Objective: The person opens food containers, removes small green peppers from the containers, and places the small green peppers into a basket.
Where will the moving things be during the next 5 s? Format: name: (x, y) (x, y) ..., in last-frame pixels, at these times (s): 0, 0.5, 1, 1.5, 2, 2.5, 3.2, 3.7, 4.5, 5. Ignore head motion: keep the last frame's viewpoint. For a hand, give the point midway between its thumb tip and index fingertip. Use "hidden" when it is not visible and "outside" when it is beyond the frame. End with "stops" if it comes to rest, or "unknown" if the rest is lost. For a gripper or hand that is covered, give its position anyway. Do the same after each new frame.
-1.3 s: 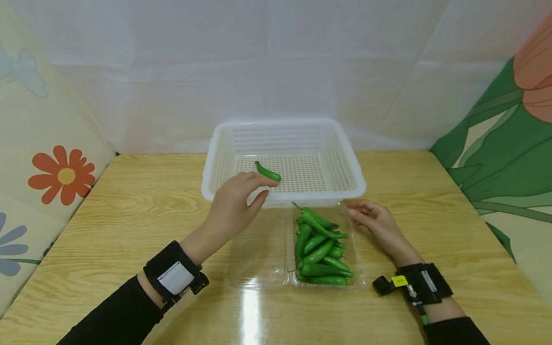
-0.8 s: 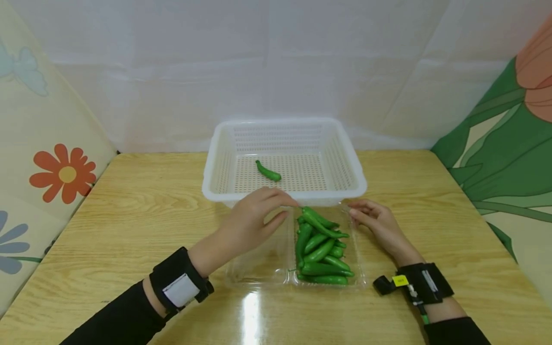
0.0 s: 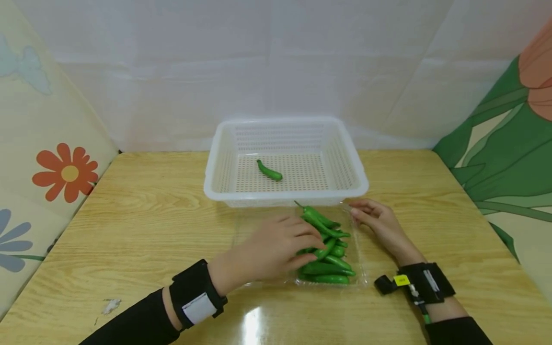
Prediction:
long slender green pepper: (326, 269) (326, 269) (326, 269) (327, 269) (330, 266) (334, 262) (334, 256) (332, 246) (323, 230) (314, 216)
left hand: (332, 254) (335, 264) (332, 269) (331, 271) (331, 264) (332, 259) (331, 252) (329, 242) (320, 228) (312, 214)

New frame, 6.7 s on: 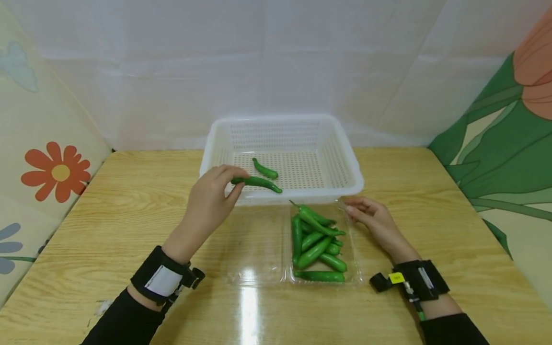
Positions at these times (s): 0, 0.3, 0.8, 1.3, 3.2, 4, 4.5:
left hand: (257, 181) (256, 183) (257, 181) (269, 188) (318, 254) (330, 249) (331, 249)

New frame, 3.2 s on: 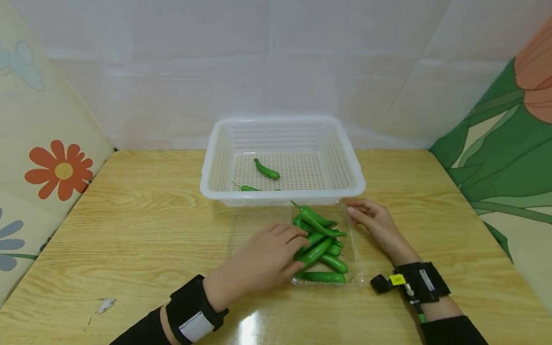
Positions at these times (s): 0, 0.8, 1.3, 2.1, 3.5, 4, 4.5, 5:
pair of green peppers: (316, 248) (316, 248) (322, 248) (324, 247) (335, 246) (341, 243) (343, 238) (341, 235)
left hand: (319, 255) (331, 250) (332, 250) (332, 249) (340, 248) (347, 245) stops

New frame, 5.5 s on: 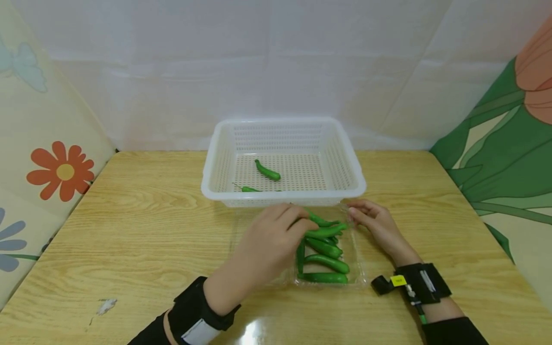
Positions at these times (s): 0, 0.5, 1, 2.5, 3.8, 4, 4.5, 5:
pair of green peppers: (324, 232) (328, 246) (318, 238) (299, 212) (267, 188) (264, 189) (262, 183) (262, 183)
left hand: (321, 228) (325, 241) (315, 235) (305, 214) (279, 192) (278, 192) (277, 188) (281, 192)

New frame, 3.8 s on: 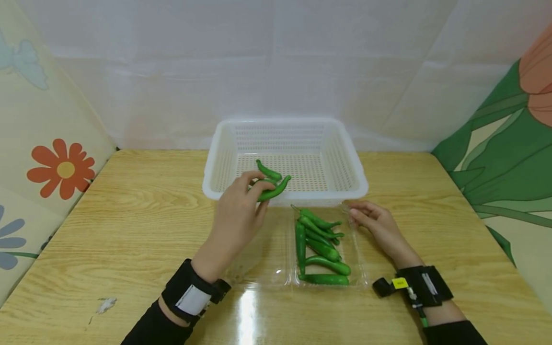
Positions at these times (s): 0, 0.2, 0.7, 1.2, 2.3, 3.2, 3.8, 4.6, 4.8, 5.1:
left hand: (281, 193) (279, 192) (279, 188) (283, 193) (335, 249) (330, 263) (333, 272) (334, 273) (337, 273) (337, 268)

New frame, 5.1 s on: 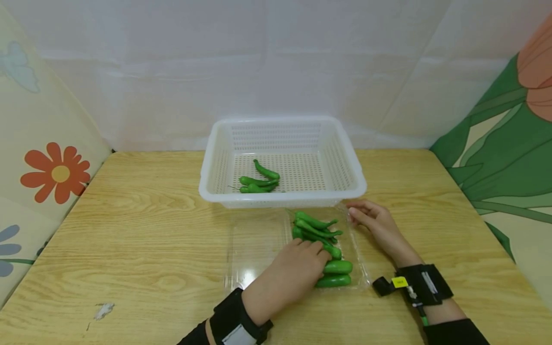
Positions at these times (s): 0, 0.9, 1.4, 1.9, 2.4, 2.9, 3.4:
plump light green pepper: (337, 267) (346, 259) (336, 243) (324, 230) (297, 207) (281, 195) hidden
left hand: (337, 268) (346, 255) (335, 240) (324, 228) (300, 208) (284, 194) unknown

